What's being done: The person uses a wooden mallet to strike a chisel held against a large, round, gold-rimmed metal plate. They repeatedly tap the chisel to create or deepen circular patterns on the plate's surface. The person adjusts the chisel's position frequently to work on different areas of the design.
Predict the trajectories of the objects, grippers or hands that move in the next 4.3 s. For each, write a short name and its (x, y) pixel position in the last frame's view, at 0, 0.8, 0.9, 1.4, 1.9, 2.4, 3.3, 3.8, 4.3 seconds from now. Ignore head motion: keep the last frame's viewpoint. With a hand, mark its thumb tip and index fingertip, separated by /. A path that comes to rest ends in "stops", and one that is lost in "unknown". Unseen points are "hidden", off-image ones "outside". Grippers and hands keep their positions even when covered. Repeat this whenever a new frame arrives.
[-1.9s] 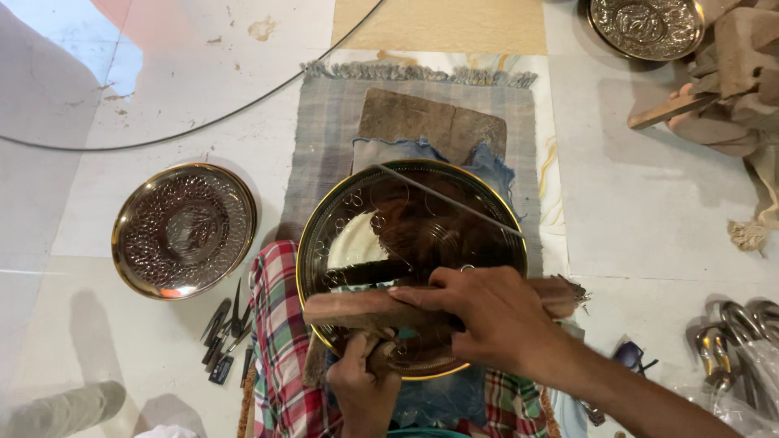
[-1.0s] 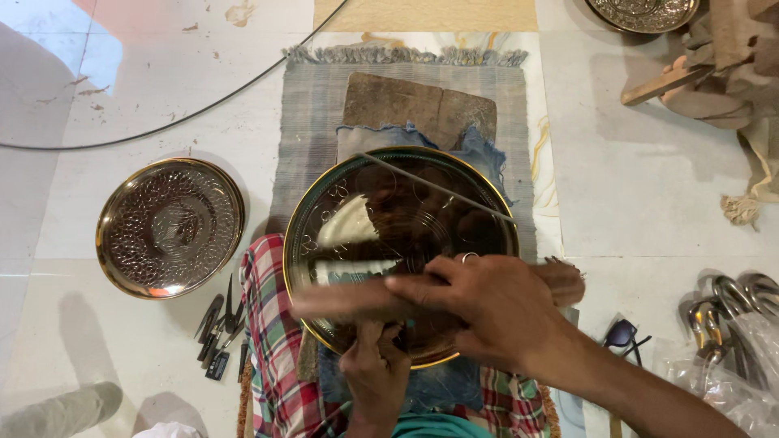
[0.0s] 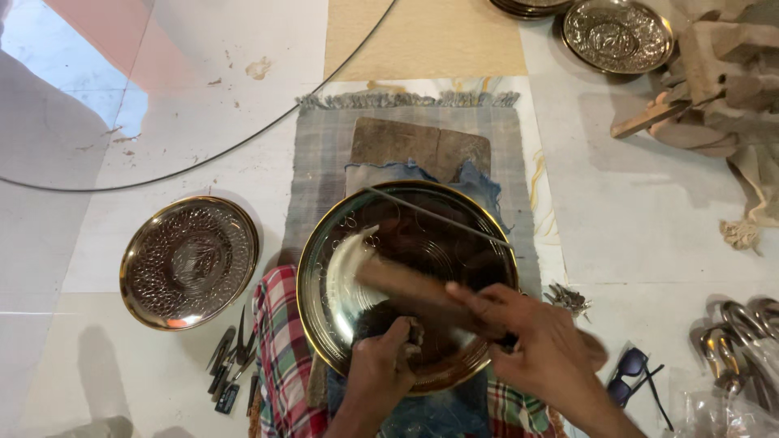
long wooden mallet: (477, 311) (707, 320) (705, 322) (505, 354) (538, 406) (508, 425) outside outside (505, 394)
small metal chisel: (414, 335) (418, 348) (420, 348) (421, 354) (426, 361) (423, 367) (427, 367) hidden hidden
left hand: (404, 350)/(416, 323) (409, 358)/(426, 330) (409, 361)/(425, 331) (414, 359)/(441, 329) (428, 372)/(450, 354) (432, 372)/(451, 367) (412, 364)/(459, 370) (421, 370)/(452, 360) (406, 364)/(429, 338)
right hand: (498, 351)/(444, 288) (638, 308)/(685, 288) (634, 315)/(676, 296) (517, 394)/(493, 332) (525, 423)/(542, 375) outside/(524, 396) outside/(522, 420) outside/(539, 412) (512, 433)/(498, 369)

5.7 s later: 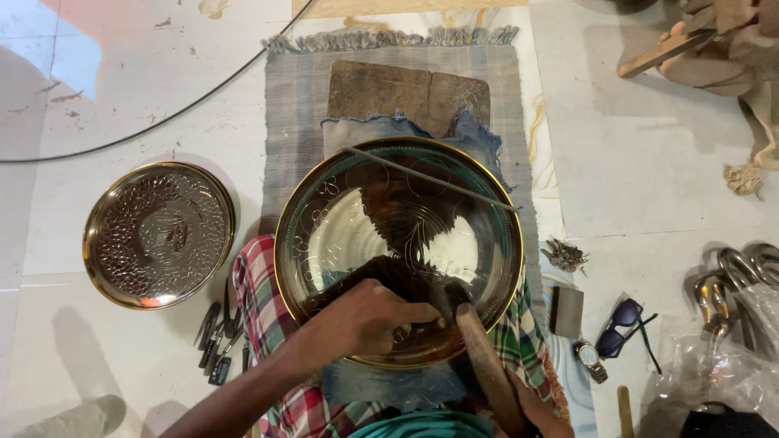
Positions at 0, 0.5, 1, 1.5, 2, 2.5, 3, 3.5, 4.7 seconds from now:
long wooden mallet: (503, 395) (506, 402) (504, 348) (490, 280) (487, 281) (463, 281) (432, 275) (425, 281) (525, 377)
small metal chisel: (405, 328) (403, 335) (394, 331) (381, 318) (381, 339) (376, 325) (375, 324) (380, 320) (404, 326)
left hand: (388, 330)/(440, 317) (383, 329)/(442, 321) (384, 337)/(410, 298) (375, 338)/(369, 300) (377, 343)/(369, 318) (383, 336)/(365, 320) (381, 338)/(363, 314) (383, 342)/(373, 310) (393, 328)/(430, 299)
right hand: (494, 404)/(511, 354) (492, 418)/(509, 365) (515, 380)/(497, 322) (506, 310)/(456, 244) (479, 338)/(411, 288) (472, 311)/(394, 257) (425, 313)/(359, 259) (428, 315)/(353, 262) (505, 394)/(533, 347)

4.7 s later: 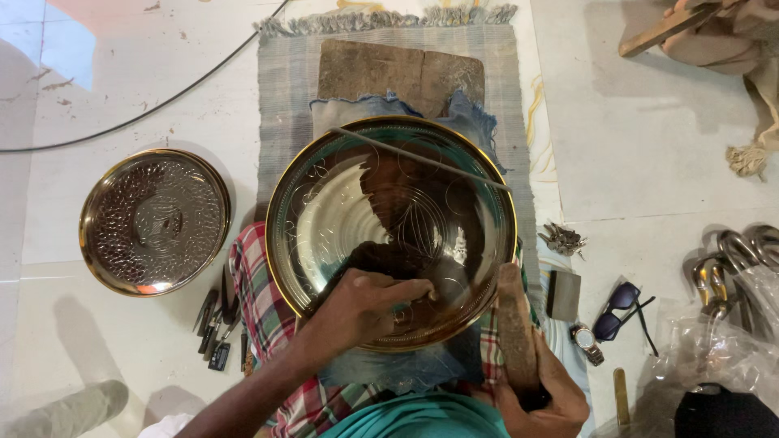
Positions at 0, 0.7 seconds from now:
long wooden mallet: (521, 359) (514, 397)
left hand: (389, 312)/(425, 283) (393, 305)/(449, 304)
right hand: (501, 377)/(529, 330) (499, 393)/(525, 357)

